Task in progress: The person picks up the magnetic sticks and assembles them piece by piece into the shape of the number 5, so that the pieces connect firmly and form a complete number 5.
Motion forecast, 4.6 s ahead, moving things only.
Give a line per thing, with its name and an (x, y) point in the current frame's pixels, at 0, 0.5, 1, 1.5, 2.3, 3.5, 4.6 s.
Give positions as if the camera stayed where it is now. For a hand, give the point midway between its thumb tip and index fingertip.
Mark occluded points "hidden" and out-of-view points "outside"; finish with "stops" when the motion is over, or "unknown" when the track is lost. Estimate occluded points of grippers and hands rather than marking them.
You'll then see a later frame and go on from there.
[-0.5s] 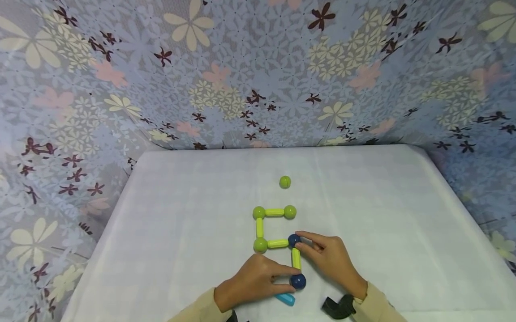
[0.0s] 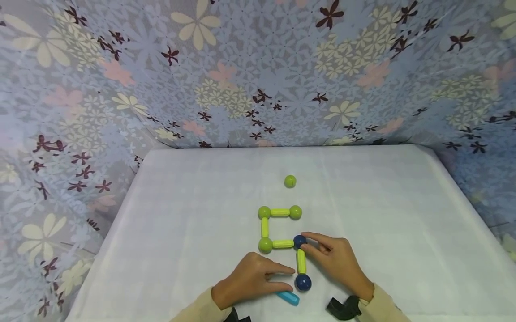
light blue magnetic stick: (289, 297) (283, 297) (281, 287) (284, 281) stops
green magnetic ball: (290, 182) (290, 182) (290, 182) (290, 182) (290, 182) (292, 181) (264, 281)
left hand: (300, 280) (284, 293) (282, 285) (285, 280) (272, 230) (300, 181) (273, 278)
right hand: (307, 239) (312, 247) (311, 279) stops

